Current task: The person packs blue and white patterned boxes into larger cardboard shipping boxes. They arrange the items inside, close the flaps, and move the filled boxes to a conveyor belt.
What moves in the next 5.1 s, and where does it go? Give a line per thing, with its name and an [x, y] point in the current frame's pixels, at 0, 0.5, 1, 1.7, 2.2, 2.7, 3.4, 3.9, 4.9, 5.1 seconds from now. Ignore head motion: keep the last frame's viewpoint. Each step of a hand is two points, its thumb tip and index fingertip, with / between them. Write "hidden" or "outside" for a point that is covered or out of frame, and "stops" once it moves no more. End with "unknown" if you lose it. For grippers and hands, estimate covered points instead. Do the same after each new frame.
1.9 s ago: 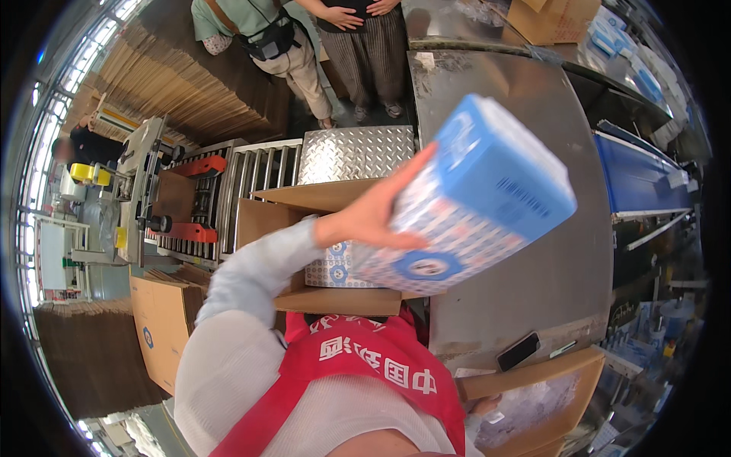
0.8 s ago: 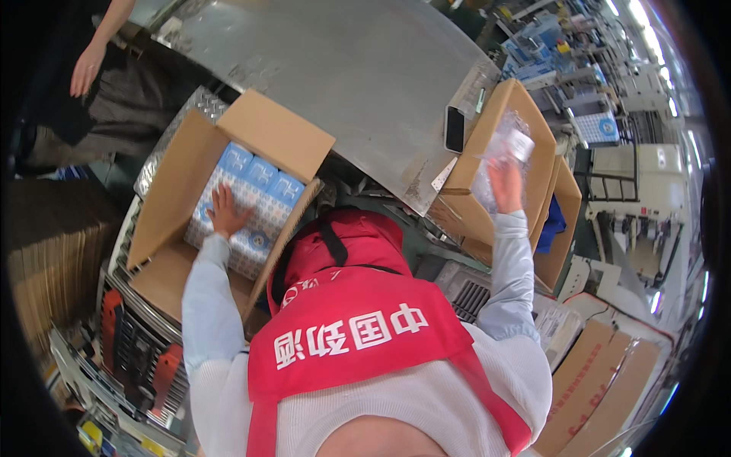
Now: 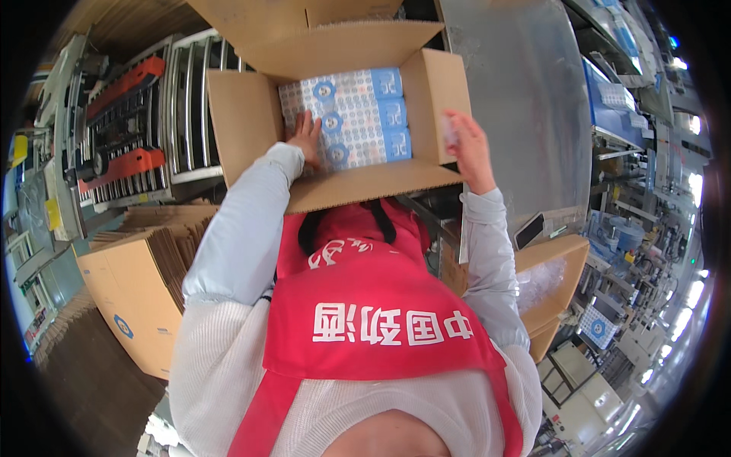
blue and white patterned box: [617, 96] [617, 96] [617, 96] [617, 96] [636, 94] [575, 75] [573, 67] [568, 92] [553, 83] [557, 88]
blue and white patterned box: hidden hidden hidden [661, 125] [661, 125] [661, 125] [615, 83] [595, 110] [582, 105] [582, 105]
blue and white patterned box: hidden hidden hidden hidden [687, 144] [687, 144] [687, 144] [687, 144] [598, 73] [599, 83]
left hand: [319, 172]/[316, 118] [320, 173]/[313, 118] [331, 152]/[320, 141] [469, 143]/[467, 129] [487, 142]/[480, 132] [534, 92]/[539, 60] [526, 77]/[529, 43] [528, 109]/[527, 72] [526, 108]/[526, 68] [534, 109]/[523, 58]
right hand: [457, 118]/[446, 112] [556, 274]/[558, 271] [557, 242]/[560, 240] [557, 269]/[561, 271] [554, 60]/[561, 49] [514, 78]/[511, 58] [558, 65]/[560, 64] [545, 110]/[555, 102] [575, 41]/[584, 43] [574, 64]/[580, 63]

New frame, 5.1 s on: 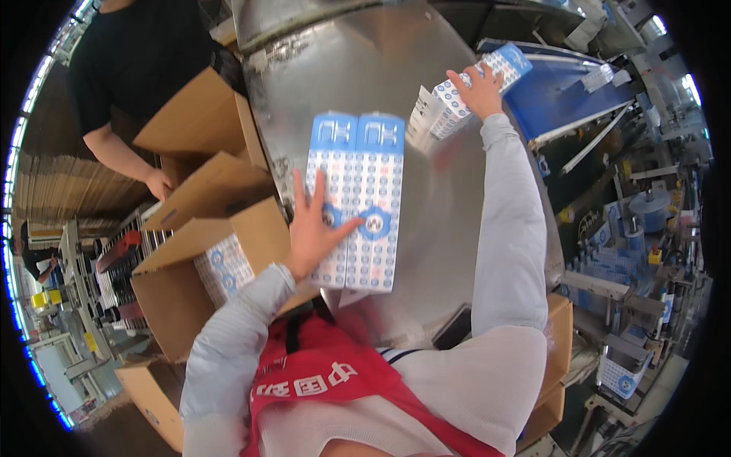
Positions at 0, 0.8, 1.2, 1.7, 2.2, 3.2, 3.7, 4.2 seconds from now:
blue and white patterned box: [331, 200] [347, 242] [284, 186] [166, 286] [196, 276] hidden hidden hidden
blue and white patterned box: [376, 202] [396, 254] [361, 243] [152, 328] [141, 347] [141, 347] hidden hidden
blue and white patterned box: [480, 86] [441, 264] [483, 263] [175, 348] [222, 332] hidden hidden hidden
cardboard shipping box: [217, 274] [217, 274] [217, 274] [217, 274] [217, 274] [184, 302] [194, 300] [114, 293]
left hand: [354, 221]/[310, 173] [351, 245]/[351, 234] [265, 281]/[274, 235] [174, 302]/[165, 283] [212, 311]/[194, 287] [205, 319]/[166, 288] [172, 289]/[153, 276] [118, 283]/[107, 277]
right hand: [442, 85]/[455, 73] [441, 264]/[436, 259] [422, 304]/[428, 265] [271, 291]/[287, 257] [238, 307]/[236, 276] [176, 255]/[161, 239] [243, 270]/[256, 261] [134, 261]/[142, 251]

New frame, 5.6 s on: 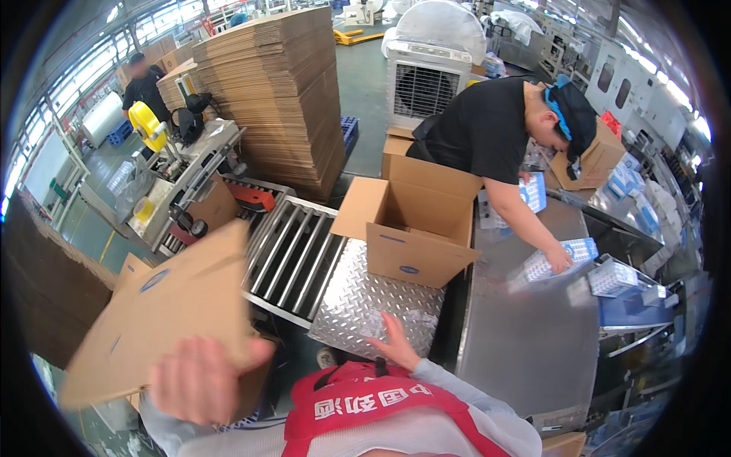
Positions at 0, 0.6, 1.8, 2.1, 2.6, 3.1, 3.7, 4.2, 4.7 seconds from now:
cardboard shipping box: [160, 314] [375, 301] [393, 323] [342, 300] [373, 309] [384, 325] [386, 308] [381, 313] [376, 309]
left hand: [252, 340]/[201, 339] [251, 212]/[268, 220] [350, 360]/[366, 323] [310, 280]/[318, 250] [299, 277]/[313, 287] [328, 293]/[332, 282] [322, 281]/[324, 279] [378, 315]/[388, 270] [421, 355]/[423, 334]
right hand: [368, 342]/[383, 313] [484, 331]/[498, 324] [469, 329]/[461, 310] [438, 320]/[440, 311] [294, 318]/[297, 313] [417, 347]/[453, 335] [443, 328]/[453, 336] [440, 335]/[449, 343] [448, 347]/[453, 347]

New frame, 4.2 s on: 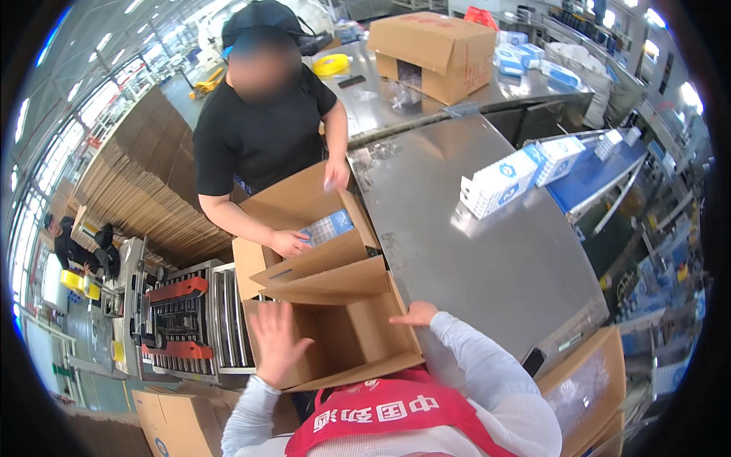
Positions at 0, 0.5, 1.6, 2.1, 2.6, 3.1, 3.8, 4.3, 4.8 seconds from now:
cardboard shipping box: [337, 326] [327, 327] [328, 333] [330, 333] [330, 328] [330, 325] [323, 332] [314, 343] [324, 334]
blue and white patterned box: hidden [609, 157] [609, 157] [609, 157] [609, 157] [609, 157] [609, 157] [536, 163] [508, 210]
left hand: [308, 343]/[285, 304] [378, 353]/[372, 331] [385, 358]/[385, 335] [388, 361]/[387, 340] [389, 364]/[389, 341] [385, 365]/[388, 341] [385, 362]/[383, 342] [361, 365]/[353, 348] [407, 326]/[405, 310]
right hand: [391, 324]/[413, 321] [403, 332]/[416, 325] [403, 330]/[417, 324] [401, 329]/[421, 318] [402, 330]/[412, 325] [397, 329]/[410, 323] [401, 333]/[420, 326] [460, 190]/[459, 161] [466, 249]/[470, 243]

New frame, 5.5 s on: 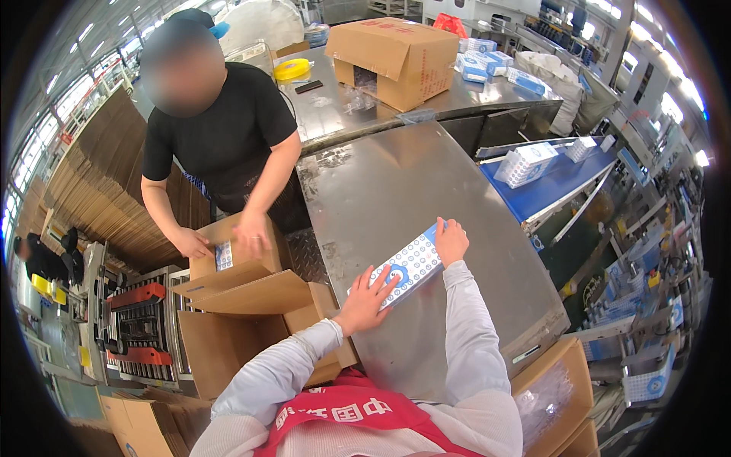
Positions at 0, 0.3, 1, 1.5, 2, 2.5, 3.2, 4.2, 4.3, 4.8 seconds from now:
blue and white patterned box: [402, 268] [399, 270] [381, 271] [366, 254] [245, 350] [281, 375] [277, 368] stops
blue and white patterned box: [527, 163] [527, 163] [527, 163] [458, 183] [364, 234] [257, 346] [277, 347] stops
blue and white patterned box: [580, 149] [580, 149] [580, 149] [580, 149] [580, 149] [580, 149] [580, 149] [468, 187] [475, 183] [457, 184]
left hand: [389, 308]/[399, 278] [387, 309]/[397, 278] [403, 290]/[389, 247] [325, 323]/[291, 270] [255, 371]/[248, 338] [299, 379]/[298, 357] [300, 380]/[297, 366] [281, 358]/[277, 356] [285, 343]/[284, 338] [347, 289]/[348, 284]
right hand: [440, 220]/[447, 227] [437, 219]/[444, 226] [421, 218]/[432, 233] [425, 192]/[437, 158] [405, 219]/[400, 215] [292, 360]/[260, 329] [525, 150]/[494, 114] [433, 202]/[432, 195] [441, 194]/[439, 188] [423, 210]/[421, 205]

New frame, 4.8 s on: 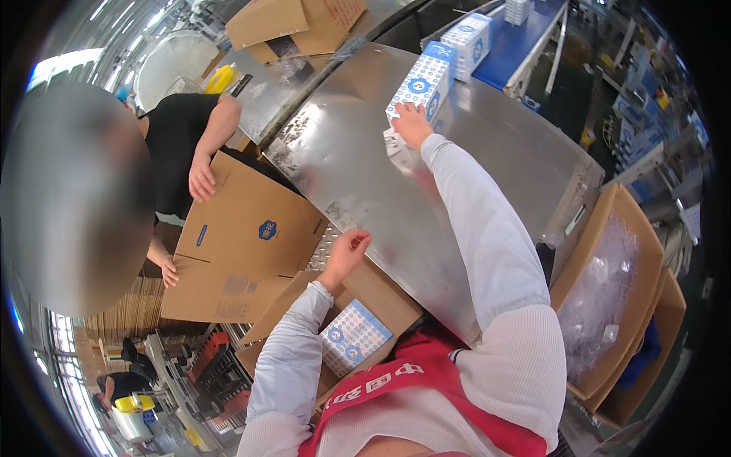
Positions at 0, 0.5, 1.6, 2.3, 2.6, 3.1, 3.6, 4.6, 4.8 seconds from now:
blue and white patterned box: [420, 86] [420, 259] [305, 320] [309, 315] [309, 315] [309, 315] [309, 315] hidden hidden
blue and white patterned box: [466, 43] [466, 43] [466, 43] [466, 43] [466, 43] [466, 43] [353, 150] [358, 120] [348, 135]
blue and white patterned box: hidden hidden hidden hidden [467, 41] [467, 41] [467, 41] [458, 48] [439, 78]
small clear plastic pieces: hidden hidden hidden [527, 253] [328, 307] hidden hidden hidden hidden
left hand: [367, 240]/[366, 235] [436, 251]/[436, 205] [321, 315]/[319, 296] [352, 343]/[327, 310] [342, 352]/[329, 318] [344, 361]/[329, 322] [350, 272]/[343, 254] [361, 184]/[339, 164] [357, 178]/[333, 156]
right hand: [399, 127]/[395, 124] [585, 284]/[609, 281] [602, 310]/[600, 309] [519, 265]/[517, 249] [332, 319]/[337, 290] [564, 241]/[594, 231] [417, 166]/[397, 132] [412, 66]/[417, 49] [417, 88]/[423, 79]

